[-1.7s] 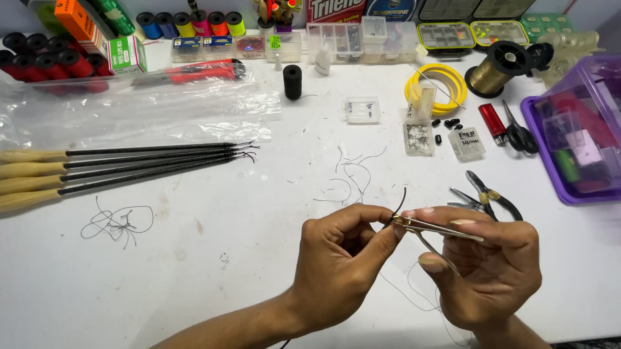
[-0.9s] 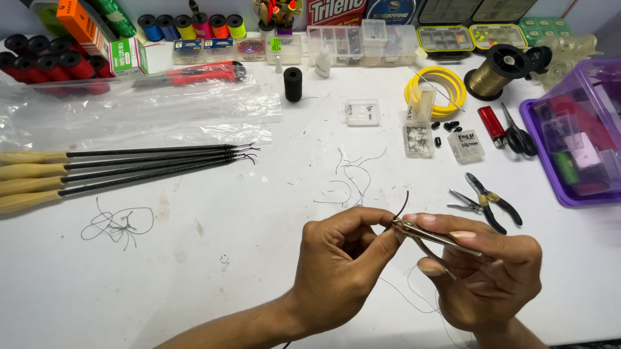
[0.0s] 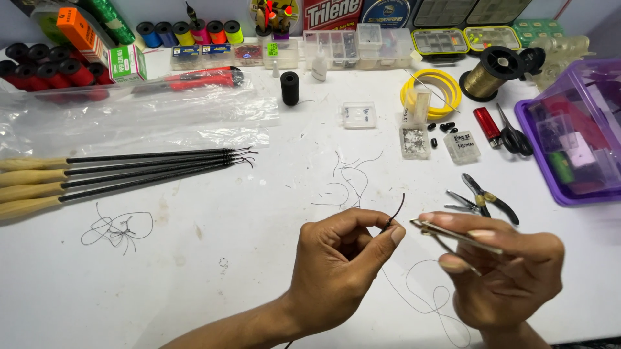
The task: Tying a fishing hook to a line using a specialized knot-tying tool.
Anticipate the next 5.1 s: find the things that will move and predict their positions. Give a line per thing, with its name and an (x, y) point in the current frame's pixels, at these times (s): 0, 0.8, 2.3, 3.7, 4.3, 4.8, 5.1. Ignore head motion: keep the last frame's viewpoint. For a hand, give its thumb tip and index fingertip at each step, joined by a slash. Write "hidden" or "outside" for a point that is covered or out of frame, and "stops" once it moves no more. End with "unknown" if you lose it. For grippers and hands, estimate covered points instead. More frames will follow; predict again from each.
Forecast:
metal nail clipper: (449, 235) hidden (419, 217) stops
thin black rod with cord tip: (388, 223) (388, 225) (384, 212) (402, 233) (399, 231) (391, 225) (392, 226)
thin black thread: (427, 296) (415, 293) (419, 267) (424, 275) (415, 257) (420, 276) (420, 276)
left hand: (399, 232)/(396, 238) (400, 236)/(399, 237) (376, 219)/(384, 229) (395, 246)/(395, 244) (395, 245)/(392, 238) (385, 237)/(389, 237) (384, 239)/(391, 235)
right hand: (451, 265)/(492, 239) (448, 233)/(379, 206) (436, 232)/(434, 244) (447, 223)/(431, 235) (440, 284)/(409, 285) (440, 245)/(439, 243) (434, 244)/(434, 242)

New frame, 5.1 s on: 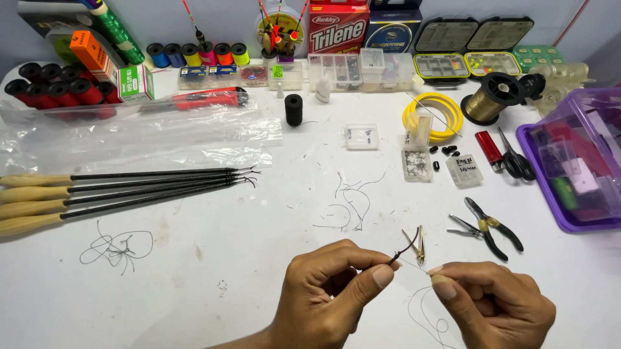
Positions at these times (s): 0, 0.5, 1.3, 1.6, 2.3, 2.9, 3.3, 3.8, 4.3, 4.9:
thin black rod with cord tip: (394, 258) (393, 258) (400, 246) (403, 252) (395, 255) (400, 258) (401, 261) (397, 257) (399, 257) (396, 253)
left hand: (386, 272)/(394, 268) (390, 272)/(389, 263) (383, 268)/(389, 248) (387, 274)/(390, 250) (391, 268)/(392, 266) (389, 266)/(397, 267) (386, 267)/(400, 268) (390, 271)/(390, 275) (392, 273)/(400, 266) (381, 261)/(398, 264)
right hand: (437, 276)/(436, 273) (432, 278)/(432, 269) (440, 289)/(441, 286) (436, 284)/(438, 279) (433, 290)/(424, 281) (420, 284)/(427, 279) (426, 282)/(430, 277) (429, 276)/(434, 272) (429, 274)/(432, 271) (427, 272)/(429, 267)

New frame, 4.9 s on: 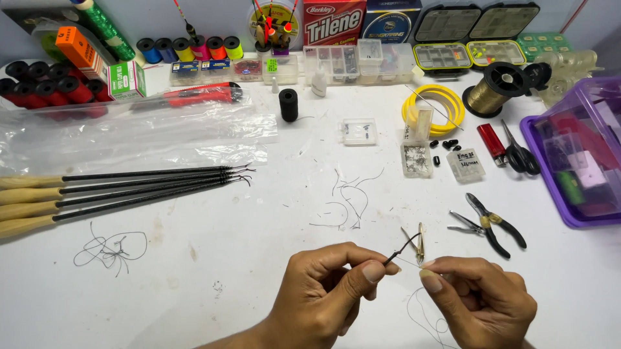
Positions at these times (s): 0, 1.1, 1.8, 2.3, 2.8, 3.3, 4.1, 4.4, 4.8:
thin black rod with cord tip: (392, 257) (393, 261) (394, 265) (380, 261) (363, 244) (361, 240) stops
long metal needle tool: (439, 111) (439, 111) (439, 111) (439, 111) (439, 111) (431, 99) (393, 130) (391, 130) (434, 154)
thin black thread: (419, 308) (419, 306) (418, 311) (411, 314) (422, 300) (414, 293) stops
left hand: (377, 265)/(395, 268) (390, 274)/(391, 269) (385, 275)/(395, 277) (388, 272)/(390, 278) (375, 258)/(377, 257) (372, 250)/(374, 250) stops
right hand: (425, 274)/(427, 269) (431, 283)/(435, 283) (420, 278)/(422, 276) (405, 282)/(406, 279) (449, 111)/(452, 110) (442, 112)/(447, 118) (405, 135)/(409, 139) (404, 137)/(406, 140) (455, 169)/(456, 172)

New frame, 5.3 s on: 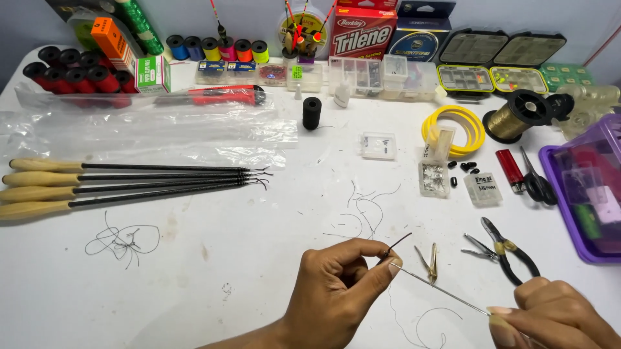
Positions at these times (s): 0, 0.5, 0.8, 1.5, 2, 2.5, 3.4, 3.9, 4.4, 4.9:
thin black rod with cord tip: (386, 254) (385, 255) (385, 256) (384, 255) (385, 255) (383, 257) (383, 257) (386, 263) (379, 266) (365, 286)
long metal needle tool: (453, 296) (452, 295) (447, 291) (449, 292) (470, 279) (466, 223) (461, 141) stops
thin black thread: (423, 321) (421, 323) (420, 322) (420, 323) (421, 323) (429, 323) (422, 332) (424, 330) (443, 338) (434, 336)
left hand: (396, 265)/(395, 266) (394, 265)/(394, 266) (393, 267)/(395, 265) (393, 265)/(394, 267) (394, 265)/(393, 268) (396, 270)/(395, 272) (395, 267)/(391, 274) (398, 273)/(394, 260) (399, 276)/(394, 253) (357, 248)/(388, 256)
right hand: (494, 311)/(495, 303) (497, 315)/(503, 304) (489, 308)/(494, 297) (491, 312)/(497, 300) (517, 306)/(523, 299) (495, 132)/(497, 136) (427, 278)/(399, 271) (447, 275)/(433, 283) (476, 252)/(477, 226) (448, 265)/(458, 256)

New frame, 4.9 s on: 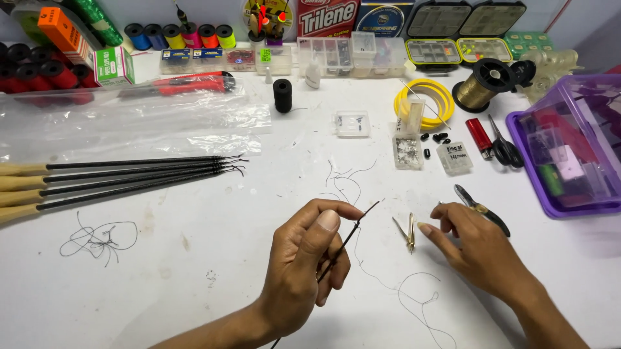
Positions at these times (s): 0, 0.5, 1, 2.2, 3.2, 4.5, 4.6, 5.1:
metal nail clipper: (410, 234) (401, 224) (429, 236) (399, 255) (401, 255) (403, 233) stops
thin black rod with cord tip: (340, 251) (347, 242) (351, 248) (359, 243) stops
thin black thread: (406, 289) (400, 290) (400, 292) (391, 296) (393, 295) (398, 297) stops
left hand: (329, 215)/(361, 222) (374, 244)/(362, 223) (380, 254)/(368, 234) (379, 255)/(384, 259) (381, 256)/(386, 257) (380, 252)/(384, 255) (379, 252)/(381, 261) (379, 252)/(390, 250)
right hand: (425, 231)/(434, 222) (403, 240)/(410, 241) (441, 259)/(471, 206) (405, 282)/(448, 265) (408, 279)/(445, 265) (378, 236)/(384, 240) (378, 236)/(382, 240) (382, 231)/(384, 233)

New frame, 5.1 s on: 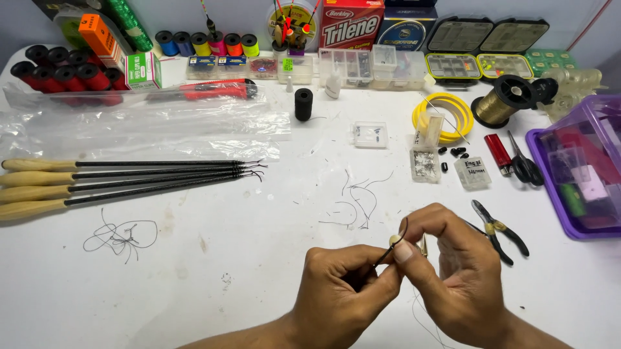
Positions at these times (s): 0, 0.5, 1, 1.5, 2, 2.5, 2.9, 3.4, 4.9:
thin black rod with cord tip: (384, 256) (374, 251) (358, 270) (344, 329) (406, 295) (385, 321) (384, 312) (363, 344) (384, 324)
thin black thread: (420, 310) (422, 309) (431, 318) outside (414, 342) outside (405, 340) hidden (397, 302)
left hand: (400, 265)/(410, 263) (399, 260)/(403, 239) (342, 213)/(369, 200) (325, 265)/(354, 275) outside outside/(367, 334) outside/(365, 332) outside/(358, 315) (364, 340)/(372, 328)
right hand: (403, 244)/(405, 246) (424, 262)/(417, 263) (436, 258)/(427, 257) (428, 254)/(425, 253) (551, 191)/(526, 192) (403, 319)/(399, 323) (425, 294)/(421, 301) (393, 336)/(388, 334) (383, 334)/(389, 334)

